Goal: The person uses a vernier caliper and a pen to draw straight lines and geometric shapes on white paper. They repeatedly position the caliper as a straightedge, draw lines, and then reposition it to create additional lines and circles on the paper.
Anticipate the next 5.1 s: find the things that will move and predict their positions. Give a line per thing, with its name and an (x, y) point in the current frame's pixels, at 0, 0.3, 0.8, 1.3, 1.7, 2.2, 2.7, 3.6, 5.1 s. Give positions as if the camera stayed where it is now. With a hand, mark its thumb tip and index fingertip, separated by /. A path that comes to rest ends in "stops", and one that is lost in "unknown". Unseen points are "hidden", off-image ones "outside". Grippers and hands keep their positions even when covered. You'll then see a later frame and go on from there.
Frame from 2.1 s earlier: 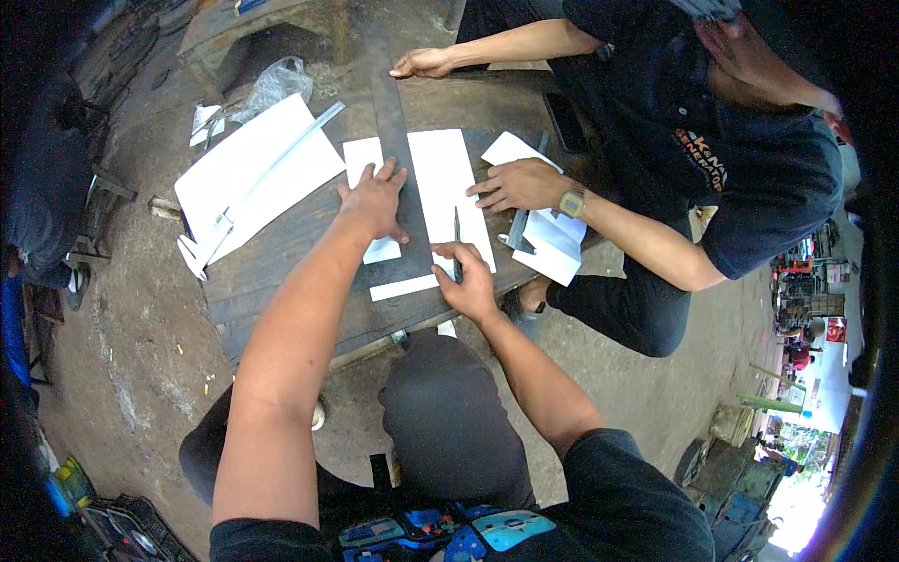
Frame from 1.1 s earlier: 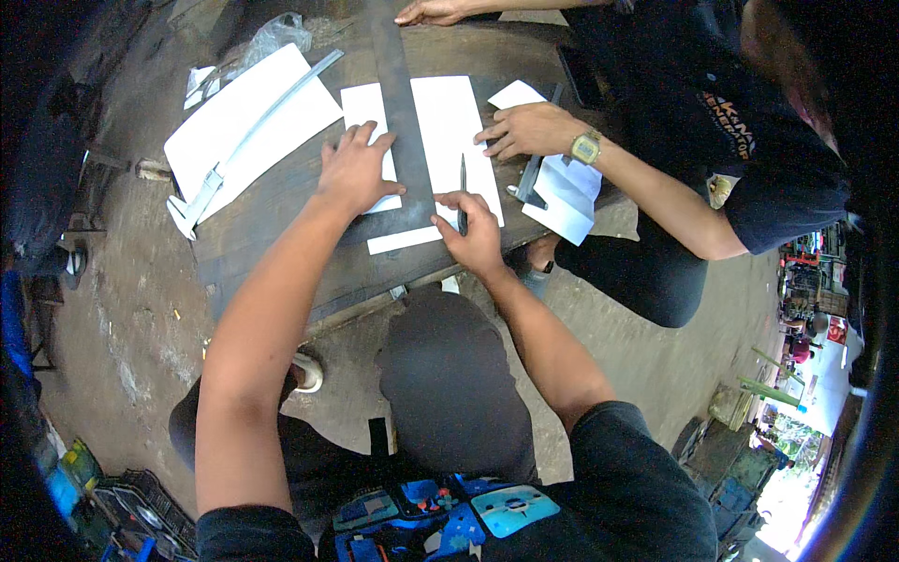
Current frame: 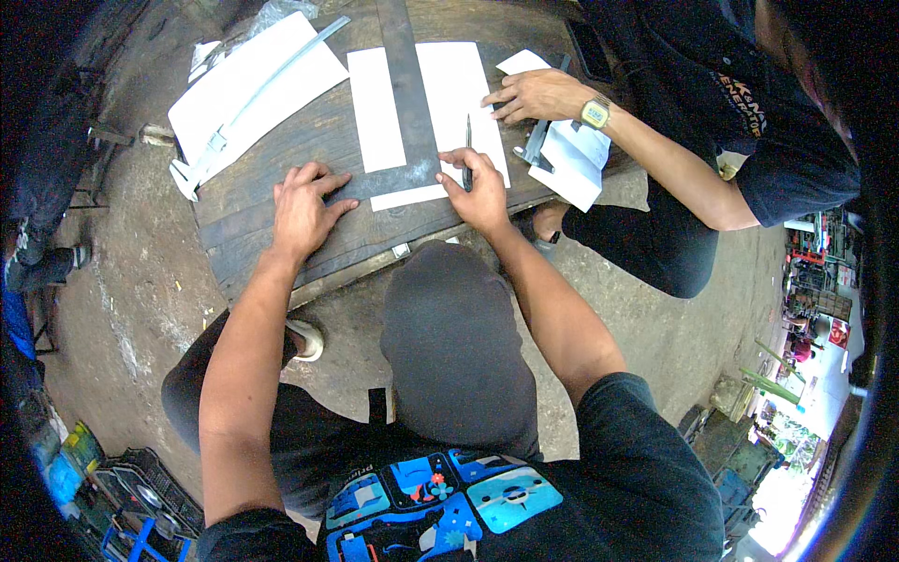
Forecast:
black pen: (468, 152) (468, 152) (468, 152) (468, 152) (468, 152) (466, 152) (465, 159) (507, 119) (445, 53)
left hand: (352, 206)/(345, 177) (352, 206)/(345, 177) (352, 205)/(346, 177) (352, 206)/(347, 176) (352, 194)/(343, 174) (354, 190)/(349, 179) (398, 159)/(405, 82) (407, 149)/(408, 94) (405, 159)/(407, 82)
right hand: (439, 178)/(443, 156) (439, 178)/(443, 155) (440, 178)/(444, 155) (440, 178)/(444, 156) (439, 178)/(443, 156) (439, 175)/(442, 155) (438, 182)/(441, 160) (493, 110)/(487, 111) (431, 48)/(435, 47)

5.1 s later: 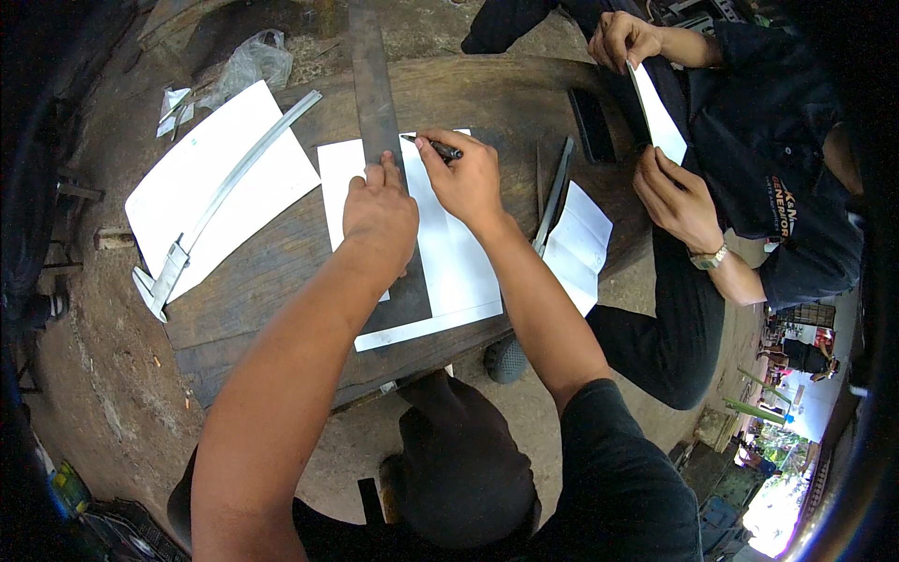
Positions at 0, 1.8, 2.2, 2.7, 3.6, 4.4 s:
dark steel L-shaped carpenter's square: (388, 176) hidden (386, 175) (386, 174) (380, 194) (390, 183)
black pen: (435, 146) (436, 174) (431, 160) (439, 207) (426, 257) (466, 341)
right hand: (419, 141)/(424, 135) (418, 162)/(420, 154) (415, 156)/(418, 148) (426, 204)/(427, 193) (411, 264)/(412, 252) (450, 335)/(450, 324)

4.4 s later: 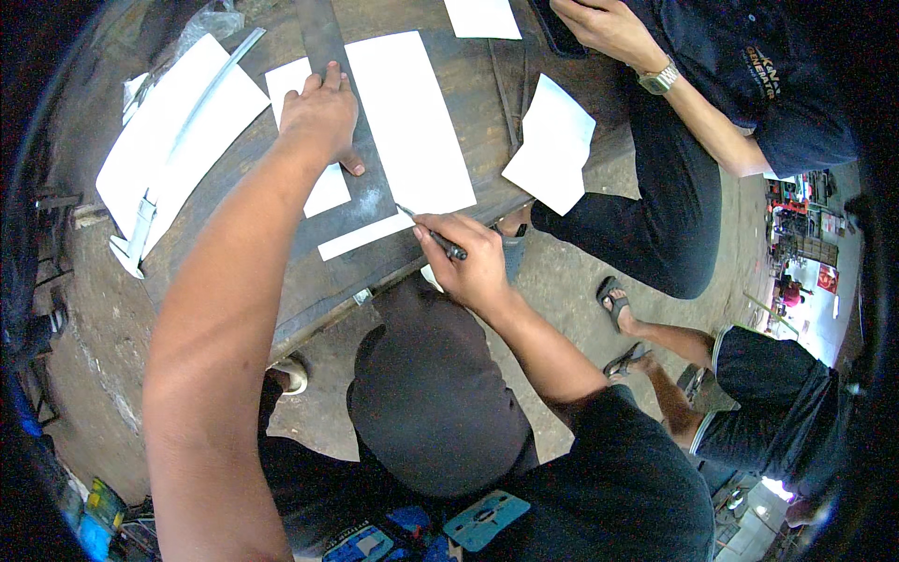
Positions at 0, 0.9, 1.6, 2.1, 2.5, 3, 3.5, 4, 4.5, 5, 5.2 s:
black pen: (437, 236) (440, 243) (442, 246) (397, 85) (379, 60) (378, 64) (421, 193) (439, 239) (411, 111) (376, 57) (376, 60)
right hand: (419, 231)/(418, 220) (423, 240)/(423, 231) (428, 242)/(427, 230) (383, 78)/(382, 72) (363, 53)/(365, 48) (364, 60)/(364, 58) (408, 190)/(406, 177) (427, 235)/(424, 225) (400, 111)/(400, 100) (357, 55)/(363, 52) unknown

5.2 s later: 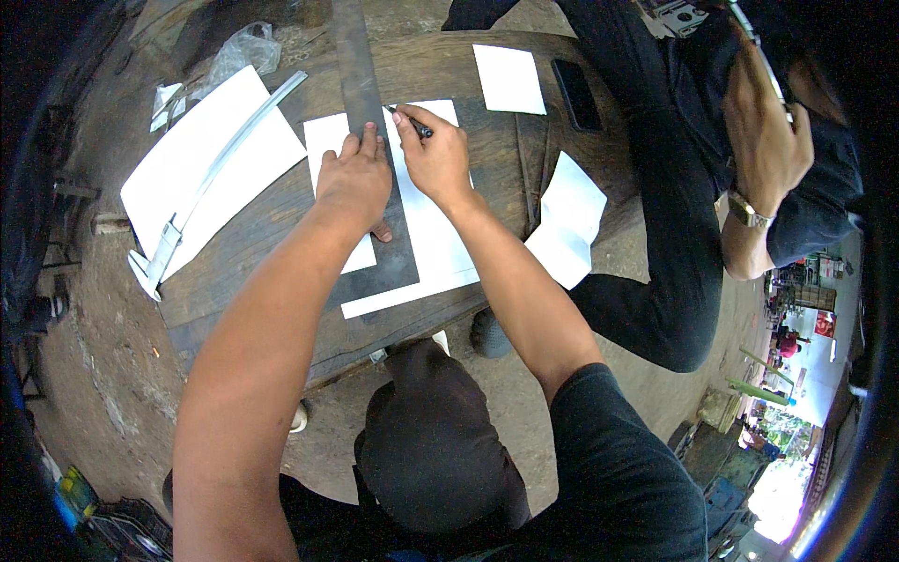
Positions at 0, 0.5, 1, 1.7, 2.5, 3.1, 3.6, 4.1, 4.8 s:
black pen: (411, 126) (412, 133) (443, 270) (459, 315) (408, 125) (414, 150) (412, 133) (410, 134) (427, 205)

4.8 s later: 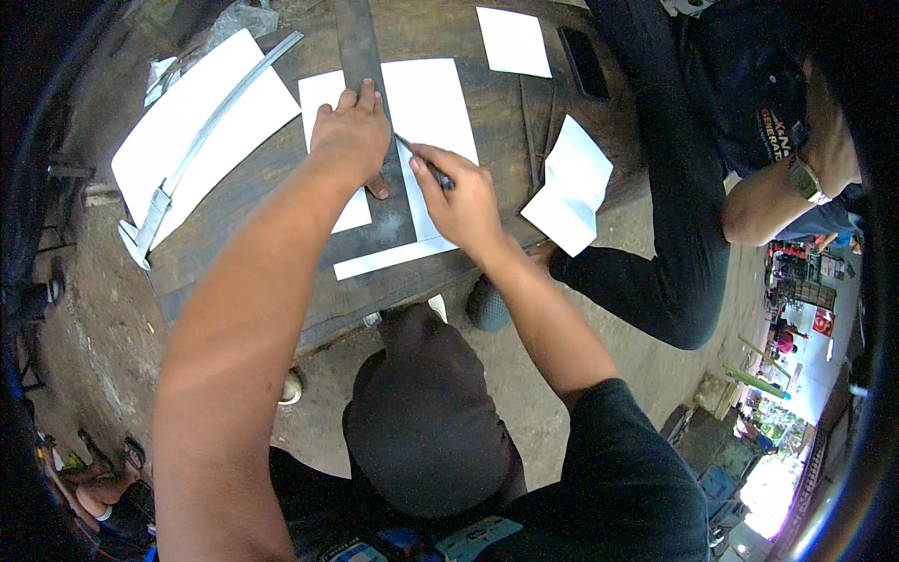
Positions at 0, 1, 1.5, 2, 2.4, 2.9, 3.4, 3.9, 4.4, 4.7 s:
dark steel L-shaped carpenter's square: (369, 107) (372, 105) (371, 104) (370, 108) (371, 112) (371, 112) (371, 112) (371, 112) (384, 107) (413, 103)
black pen: (426, 163) (450, 263) (452, 279) (534, 289) (617, 254) (487, 221) (477, 225) (473, 241) (473, 236) (492, 196)
left hand: (369, 195)/(371, 96) (370, 196)/(370, 93) (371, 195)/(372, 93) (371, 185)/(363, 99) (297, 281)/(285, 231) (302, 262)/(287, 220) (303, 268)/(291, 220) (306, 267)/(289, 230) (348, 262)/(306, 242) (390, 271)/(340, 248)
right hand: (414, 162)/(414, 147) (435, 261)/(434, 241) (439, 281)/(440, 262) (520, 264)/(520, 264) (592, 256)/(599, 249) (472, 235)/(484, 210) (467, 232)/(491, 189) (464, 249)/(484, 204) (468, 238)/(484, 199) (476, 198)/(473, 195)

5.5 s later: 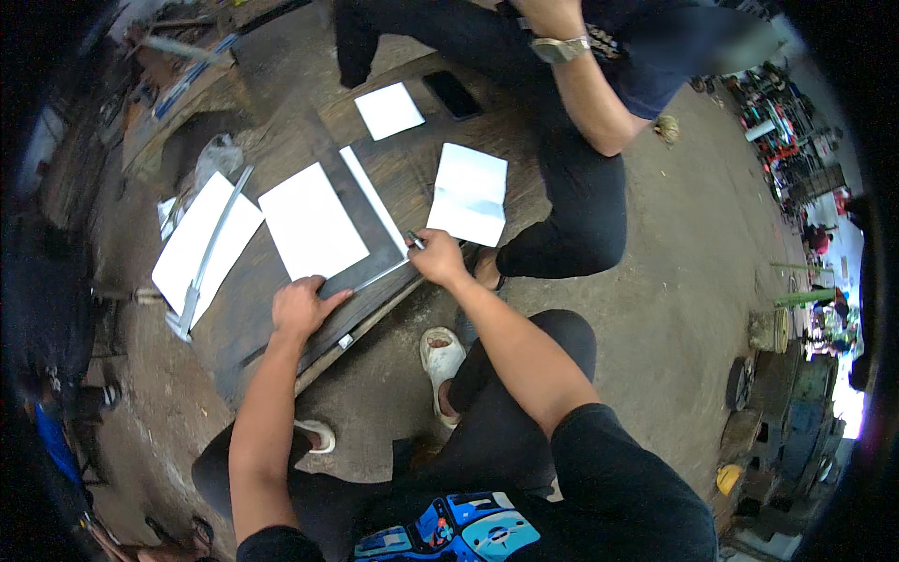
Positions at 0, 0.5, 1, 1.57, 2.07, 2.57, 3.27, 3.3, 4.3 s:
dark steel L-shaped carpenter's square: (350, 185) (350, 188) (352, 186) (353, 188) (353, 193) (351, 192) (292, 229) (282, 235) (244, 264)
black pen: (417, 240) (420, 243) (418, 243) (421, 244) (421, 244) (420, 244) (327, 243) (319, 252) (288, 294)
left hand: (350, 294)/(320, 288) (348, 296)/(323, 283) (345, 294)/(322, 277) (344, 295)/(323, 277) (347, 303)/(326, 285) (344, 303)/(323, 287) (291, 367)/(257, 349) (288, 377)/(254, 360) (213, 299)/(199, 282)
right hand: (408, 247)/(412, 242) (409, 249)/(416, 245) (410, 250)/(414, 246) (411, 249)/(417, 247) (412, 250)/(417, 244) (414, 251)/(419, 246) (308, 256)/(316, 250) (301, 270)/(307, 260) (275, 306)/(277, 297)

